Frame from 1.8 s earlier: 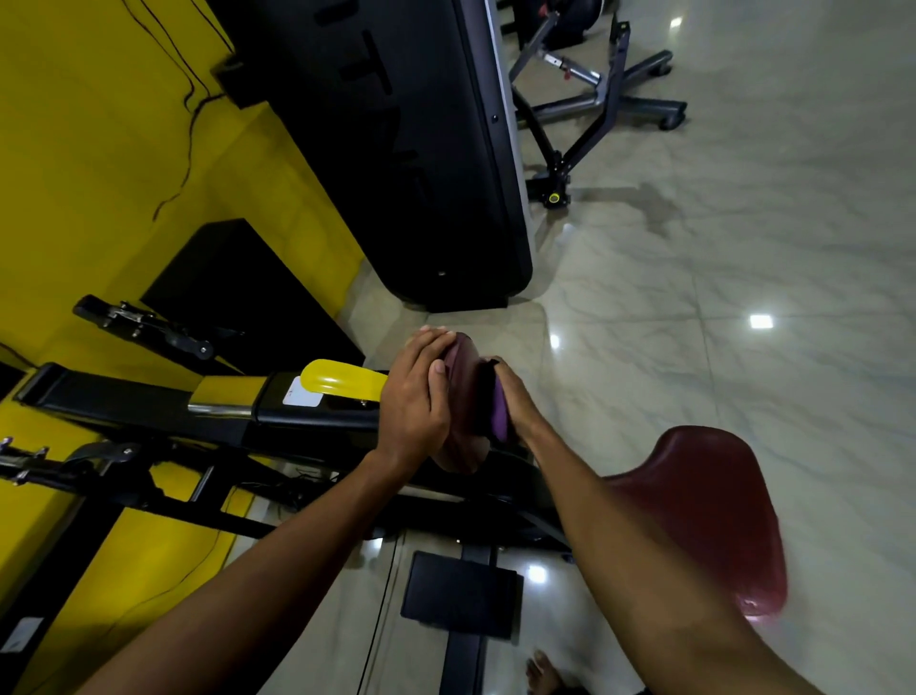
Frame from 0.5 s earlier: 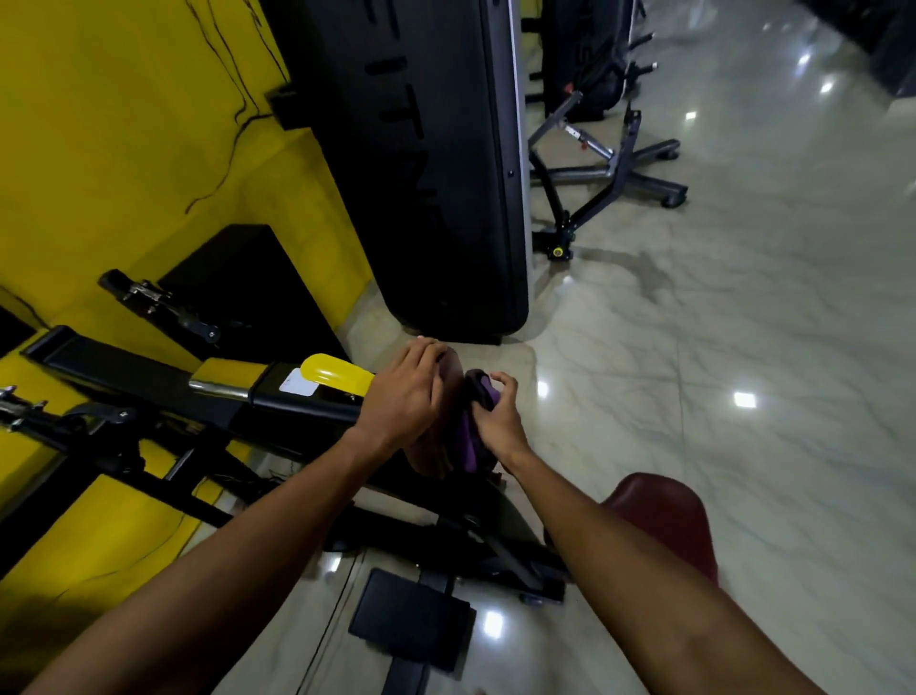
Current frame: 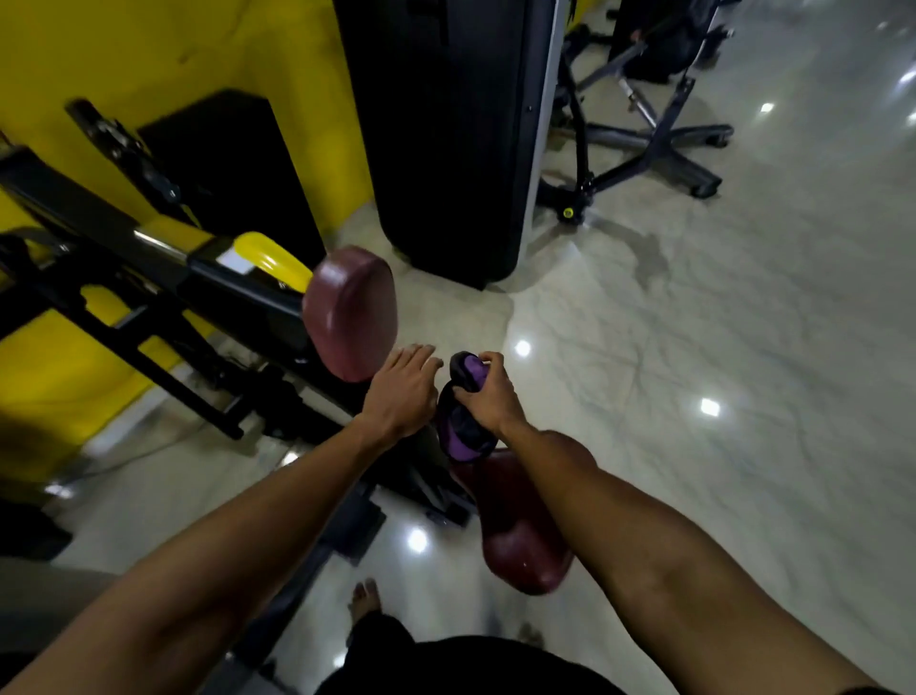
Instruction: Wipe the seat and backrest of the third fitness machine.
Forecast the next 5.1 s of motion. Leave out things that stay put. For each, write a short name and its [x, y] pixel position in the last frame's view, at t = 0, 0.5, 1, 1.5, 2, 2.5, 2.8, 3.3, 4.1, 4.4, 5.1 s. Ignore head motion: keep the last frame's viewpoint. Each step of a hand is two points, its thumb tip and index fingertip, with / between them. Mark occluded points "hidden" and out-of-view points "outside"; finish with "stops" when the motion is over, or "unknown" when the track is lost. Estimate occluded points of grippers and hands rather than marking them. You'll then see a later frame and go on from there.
purple and black cleaning cloth: [464, 410] [505, 482] [496, 465] [526, 456] [531, 456] [528, 455] [548, 469] [555, 461] [551, 459] [556, 464] [555, 496]
left hand: [431, 387]/[434, 365] [447, 454]/[446, 445] [466, 449]/[469, 444] [479, 442]/[481, 447] [480, 444]/[482, 446] [480, 443]/[480, 447] [501, 439]/[497, 447] [501, 440]/[499, 447] [500, 442]/[499, 449] [501, 443]/[500, 450] [507, 453]/[501, 447]
right hand: [451, 389]/[478, 361] [489, 467]/[510, 440] [473, 453]/[486, 441] [500, 448]/[508, 443] [504, 483]/[522, 433] [520, 459]/[533, 439] [517, 473]/[541, 459] [538, 452]/[553, 445] [529, 447]/[556, 445] [547, 445]/[579, 450] [548, 479]/[592, 494]

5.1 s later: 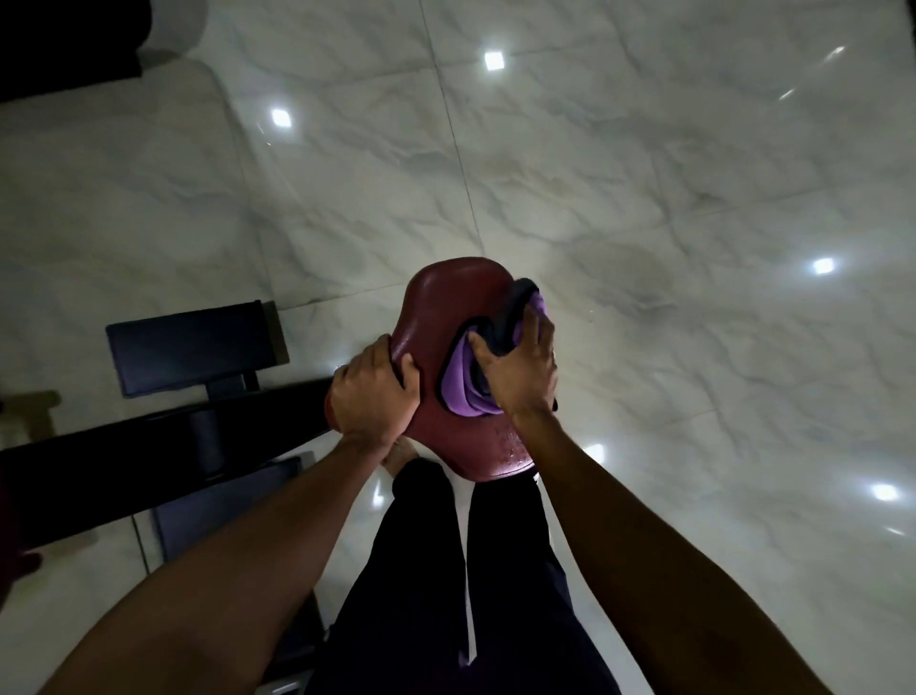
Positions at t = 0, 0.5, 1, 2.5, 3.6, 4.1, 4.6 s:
purple and black cleaning cloth: [491, 353] [494, 350] [472, 385] [495, 431] [459, 382] [371, 386] [472, 366]
left hand: [400, 356]/[384, 347] [398, 358]/[383, 348] [402, 356]/[384, 348] [402, 354]/[383, 344] [356, 379]/[353, 365] [321, 413]/[328, 409] [366, 395]/[355, 394]
right hand: [472, 342]/[528, 314] [463, 340]/[511, 309] [426, 420]/[448, 377] [521, 418]/[560, 440] [409, 444]/[432, 379] [357, 436]/[346, 378] [455, 368]/[450, 320]

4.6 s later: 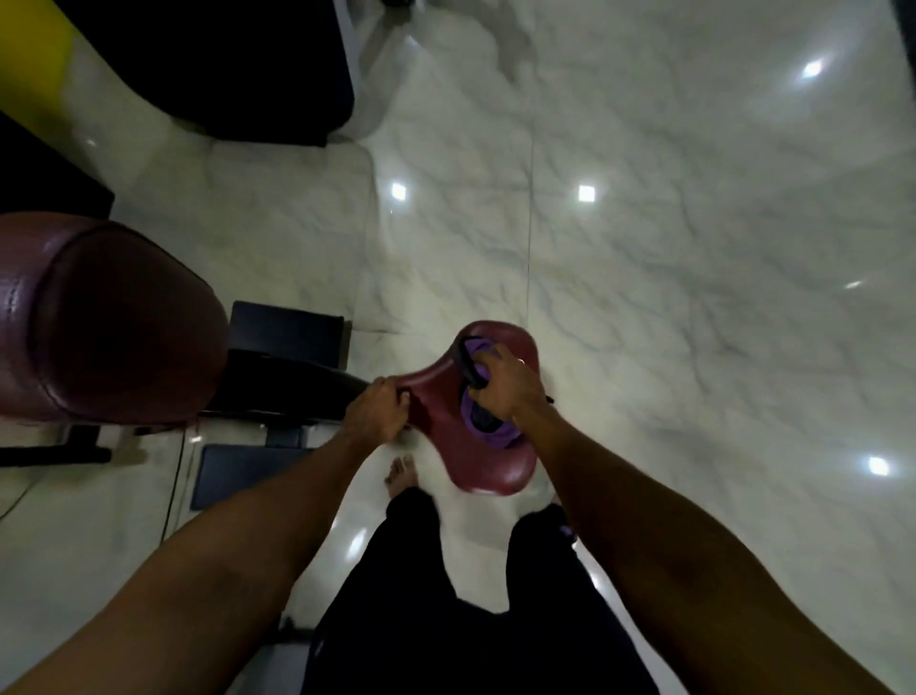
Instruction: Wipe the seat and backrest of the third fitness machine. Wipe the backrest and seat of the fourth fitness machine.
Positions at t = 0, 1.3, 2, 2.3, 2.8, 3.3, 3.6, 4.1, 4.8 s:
purple and black cleaning cloth: [487, 393] [740, 52] outside outside outside outside outside outside outside
left hand: [410, 388]/[402, 388] [617, 33]/[594, 41] outside outside outside outside outside outside outside
right hand: [475, 389]/[482, 358] [727, 21]/outside outside outside outside outside outside outside outside

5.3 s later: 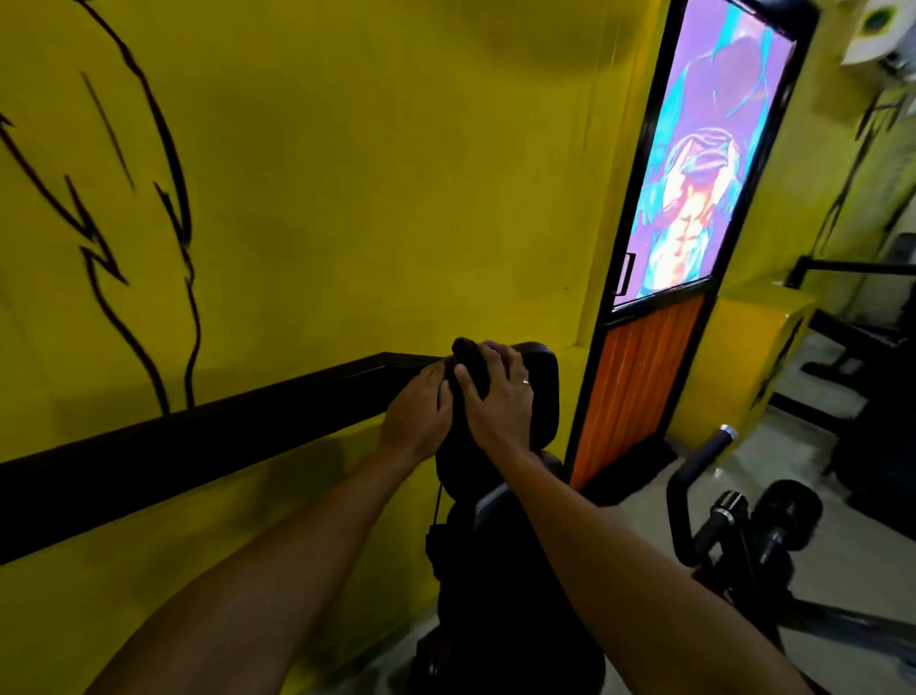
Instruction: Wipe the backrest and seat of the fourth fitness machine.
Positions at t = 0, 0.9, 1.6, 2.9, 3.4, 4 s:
purple and black cleaning cloth: [475, 380] [508, 366] [484, 387] [497, 369] [485, 385] [455, 420]
left hand: [446, 378]/[448, 359] [451, 365]/[462, 356] [454, 366]/[465, 357] [486, 355]/[507, 355] [487, 355]/[508, 356] [486, 355]/[502, 347]
right hand: [459, 369]/[476, 351] [488, 334]/[493, 333] [479, 371]/[494, 352] [490, 346]/[518, 339] [493, 358]/[517, 347] [458, 394]/[489, 374]

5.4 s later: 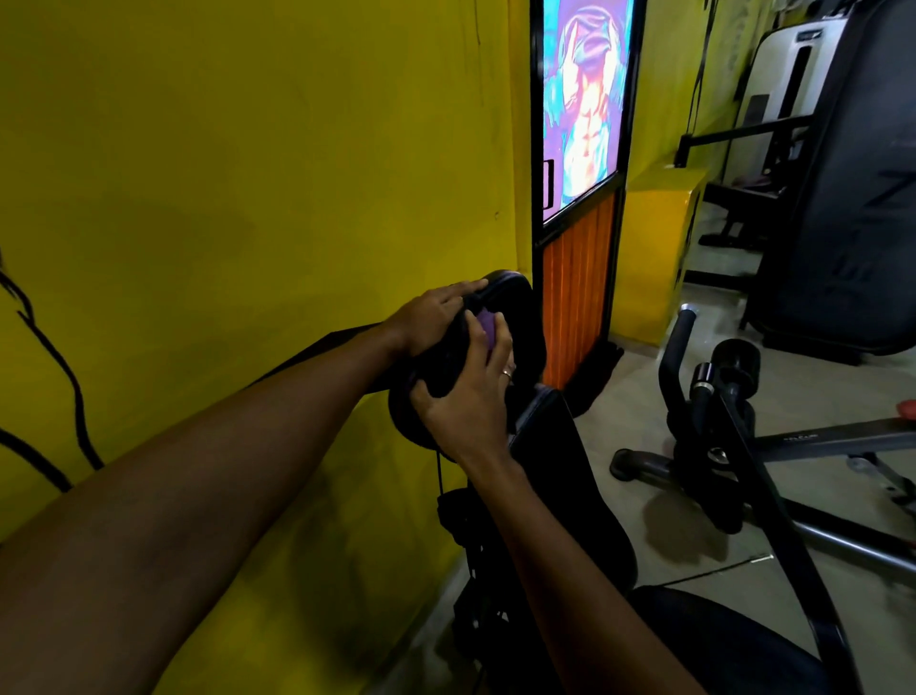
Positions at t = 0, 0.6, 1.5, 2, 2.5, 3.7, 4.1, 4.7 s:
purple and black cleaning cloth: [451, 365] [450, 365] [504, 378] [533, 348] [532, 313] [514, 443] [542, 403] [550, 412]
left hand: [461, 297]/[480, 287] [459, 300]/[480, 288] [487, 329]/[487, 281] [486, 329]/[486, 281] [487, 328]/[489, 278] [499, 398]/[512, 355] stops
right hand: [409, 375]/[461, 314] [407, 377]/[461, 324] [488, 373]/[531, 357] [520, 339]/[552, 336] [525, 300]/[539, 300] [503, 424]/[521, 405] [526, 401]/[543, 386] [527, 404]/[537, 391]

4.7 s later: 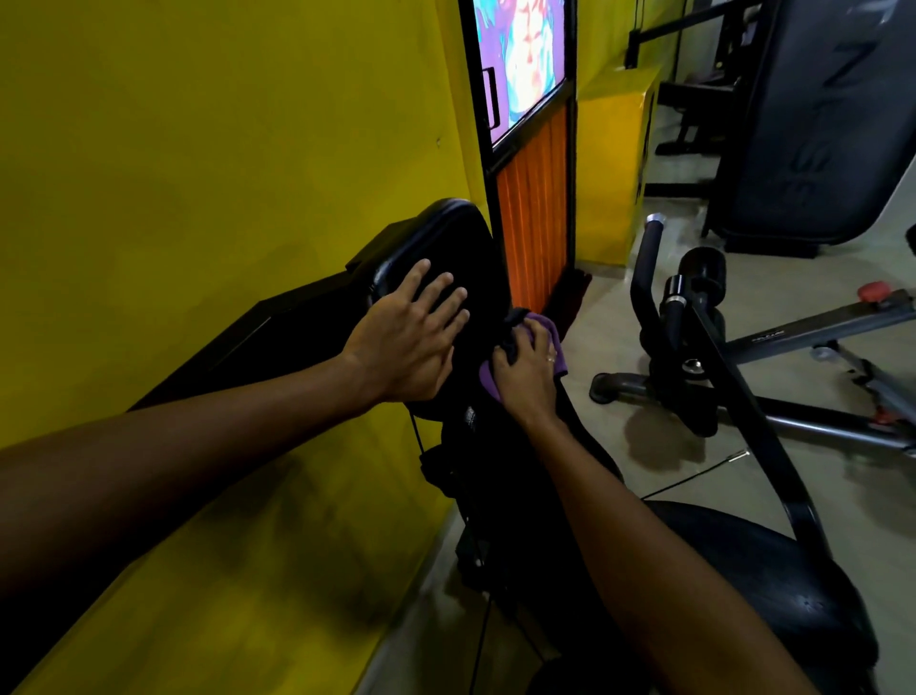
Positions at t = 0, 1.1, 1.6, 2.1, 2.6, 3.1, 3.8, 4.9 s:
purple and black cleaning cloth: [521, 353] [526, 382] [505, 415] [496, 428] [492, 429] [493, 426] [566, 419] [574, 415]
left hand: [459, 340]/[467, 292] [480, 369]/[486, 321] [480, 371]/[488, 322] [481, 371]/[488, 322] [481, 373]/[488, 323] [482, 373]/[490, 323] [522, 400]/[520, 359] [532, 406]/[535, 355]
right hand: [496, 348]/[505, 331] [501, 383]/[515, 358] [485, 416]/[505, 388] [462, 441]/[478, 400] [444, 460]/[480, 391] [444, 447]/[483, 391] [529, 399]/[550, 379] [548, 394]/[566, 379]

